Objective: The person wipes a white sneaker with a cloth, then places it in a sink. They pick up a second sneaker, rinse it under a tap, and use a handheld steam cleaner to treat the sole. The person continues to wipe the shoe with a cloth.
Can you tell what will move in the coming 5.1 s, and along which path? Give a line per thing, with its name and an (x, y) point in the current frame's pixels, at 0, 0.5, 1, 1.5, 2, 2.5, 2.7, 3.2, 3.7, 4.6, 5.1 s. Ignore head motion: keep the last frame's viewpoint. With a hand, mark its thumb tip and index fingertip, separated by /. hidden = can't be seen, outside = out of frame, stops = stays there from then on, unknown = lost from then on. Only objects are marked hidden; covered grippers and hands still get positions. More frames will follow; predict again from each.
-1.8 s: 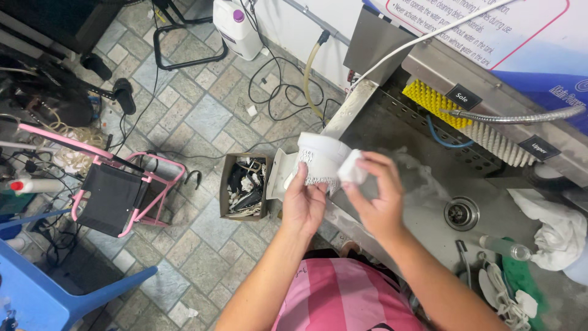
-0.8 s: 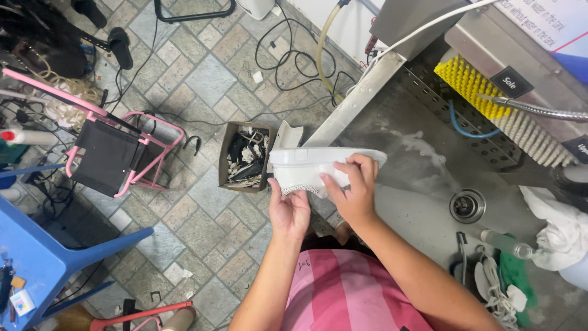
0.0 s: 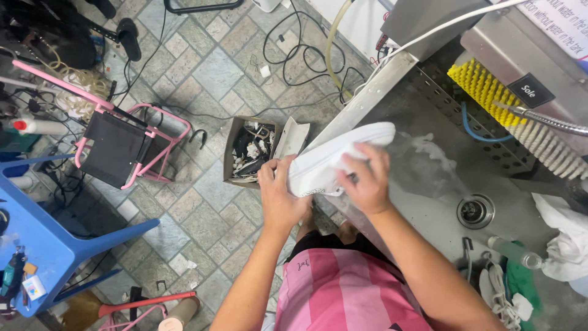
white sneaker with patterned heel: (335, 160) (328, 150) (325, 149) (321, 154) (319, 144) (321, 148) (322, 146) (321, 144) (326, 151) (323, 158) (329, 158)
small white cleaning sponge: (354, 158) (376, 125) (369, 112) (368, 121) (332, 153) (344, 142) (331, 149) (315, 156) (335, 155) (339, 161) (371, 153)
left hand: (311, 187)/(293, 155) (307, 192)/(284, 164) (303, 192)/(281, 165) (288, 173)/(266, 156) (308, 159)/(316, 151) (319, 161)/(325, 144) (320, 178)/(328, 149) (327, 175)/(331, 148) (315, 149)/(327, 145) (307, 145)/(329, 145) (323, 151)/(334, 144)
right hand: (339, 167)/(346, 155) (368, 136)/(379, 125) (361, 118)/(371, 104) (356, 124)/(366, 110) (331, 162)/(331, 141) (335, 148)/(346, 133) (326, 157)/(331, 142) (316, 158)/(323, 150) (325, 161)/(333, 150) (347, 172)/(344, 164) (362, 155)/(367, 146)

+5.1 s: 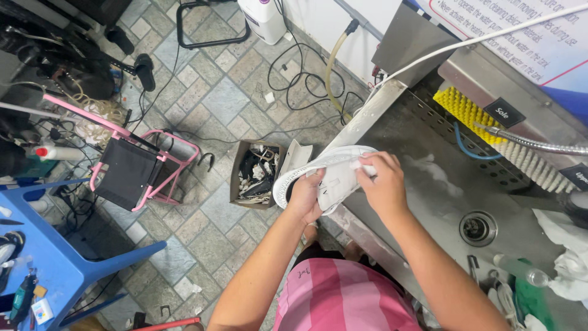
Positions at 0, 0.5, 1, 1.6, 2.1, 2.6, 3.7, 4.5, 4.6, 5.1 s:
small white cleaning sponge: (367, 168) (330, 188) (346, 180) (355, 187) (356, 180) (352, 188) (366, 178) (379, 169) (371, 169) (356, 163)
left hand: (323, 168)/(333, 162) (315, 159)/(336, 161) (315, 163)/(336, 165) (313, 165)/(332, 163) (338, 182)/(336, 167) (338, 184)/(336, 170) (331, 178)/(343, 173) (335, 151)/(337, 156) (335, 156)/(339, 157) (341, 157)/(345, 156)
right hand: (359, 170)/(363, 162) (334, 200)/(329, 193) (347, 194)/(346, 186) (346, 191)/(350, 182) (353, 187)/(352, 175) (352, 198)/(353, 188) (366, 188)/(362, 180) (371, 176)/(378, 163) (361, 175)/(367, 163) (350, 164)/(352, 156)

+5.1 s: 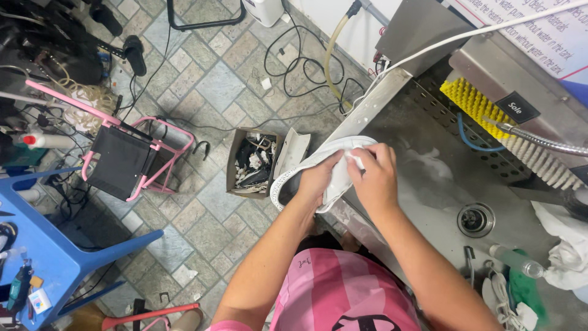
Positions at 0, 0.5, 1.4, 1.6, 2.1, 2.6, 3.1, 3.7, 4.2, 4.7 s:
small white cleaning sponge: (356, 160) (360, 156) (358, 153) (361, 159) (364, 157) (360, 161) (363, 164) (367, 161) (377, 151) (367, 158)
left hand: (340, 152)/(344, 151) (339, 153)/(344, 149) (342, 154)/(345, 148) (342, 156)/(344, 150) (343, 156)/(344, 149) (352, 172)/(348, 162) (354, 165)/(350, 156) (355, 171)/(354, 154) (355, 167)/(351, 154) (353, 164)/(355, 154)
right hand: (350, 161)/(352, 153) (354, 154)/(358, 147) (351, 151)/(356, 146) (353, 159)/(358, 151) (356, 159)/(360, 150) (367, 169)/(363, 165) (367, 164)/(361, 164) (362, 171)/(364, 152) (376, 157)/(373, 144) (366, 168)/(362, 154)

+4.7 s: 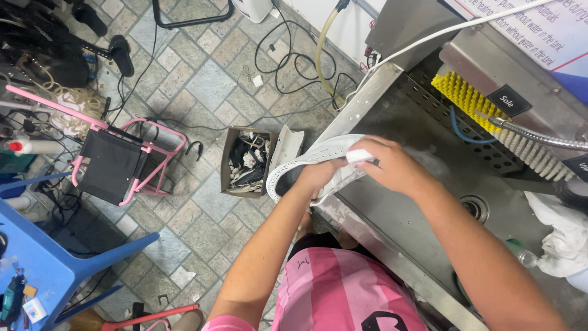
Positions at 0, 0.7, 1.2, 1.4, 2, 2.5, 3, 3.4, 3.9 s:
small white cleaning sponge: (359, 156) (357, 173) (361, 167) (369, 172) (362, 167) (375, 151) (401, 154) (390, 154) (364, 158)
left hand: (346, 162)/(348, 151) (347, 162)/(347, 153) (349, 164)/(349, 154) (350, 163)/(348, 155) (347, 163)/(348, 154) (351, 164)/(348, 152) (352, 158)/(346, 148) (319, 175)/(324, 172) (300, 189)/(307, 172)
right hand: (359, 166)/(354, 152) (360, 177)/(352, 166) (366, 171)/(353, 160) (375, 176)/(361, 167) (363, 169)/(357, 159) (370, 160)/(377, 140) (397, 154)/(408, 133) (377, 167)/(393, 140) (354, 167)/(369, 146)

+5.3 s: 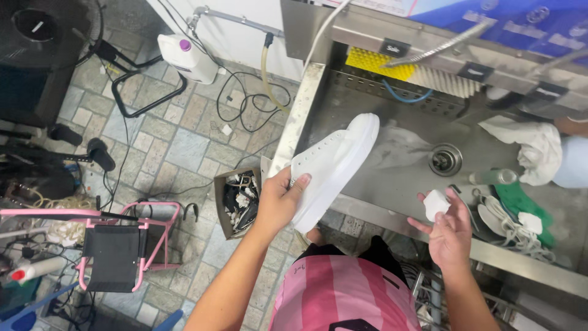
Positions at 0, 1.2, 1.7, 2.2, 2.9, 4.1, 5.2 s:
white sneaker with patterned heel: (331, 170) outside outside outside stops
small white cleaning sponge: (435, 204) outside outside outside outside outside outside
left hand: (308, 176)/(310, 167) outside outside outside outside outside outside
right hand: (440, 215)/(446, 191) outside outside outside outside outside outside

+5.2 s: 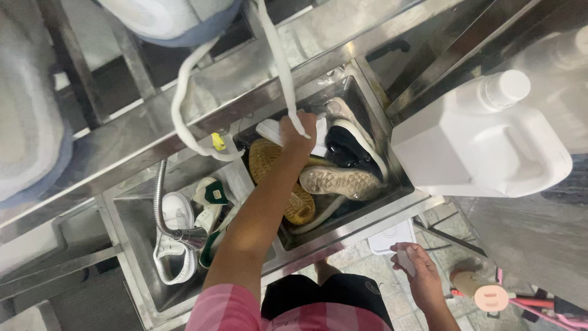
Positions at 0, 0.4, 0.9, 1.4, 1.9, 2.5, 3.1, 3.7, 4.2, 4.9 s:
small white cleaning sponge: (406, 262) (349, 226) (330, 195) (330, 190) (330, 184) (214, 292) outside outside stops
white sneaker with patterned heel and dirty sole: (292, 135) (290, 178) (302, 180) (289, 178) (283, 165) (187, 307) outside outside outside outside
left hand: (314, 135)/(306, 122) (300, 185)/(286, 180) (277, 186)/(276, 187) (248, 176)/(271, 182) (272, 175)/(277, 172) outside/(179, 300) outside outside outside outside
right hand: (412, 250)/(399, 247) (348, 214)/(340, 205) (321, 196)/(316, 187) (316, 205)/(318, 185) (316, 190)/(315, 171) (268, 243)/(261, 222) outside outside outside outside

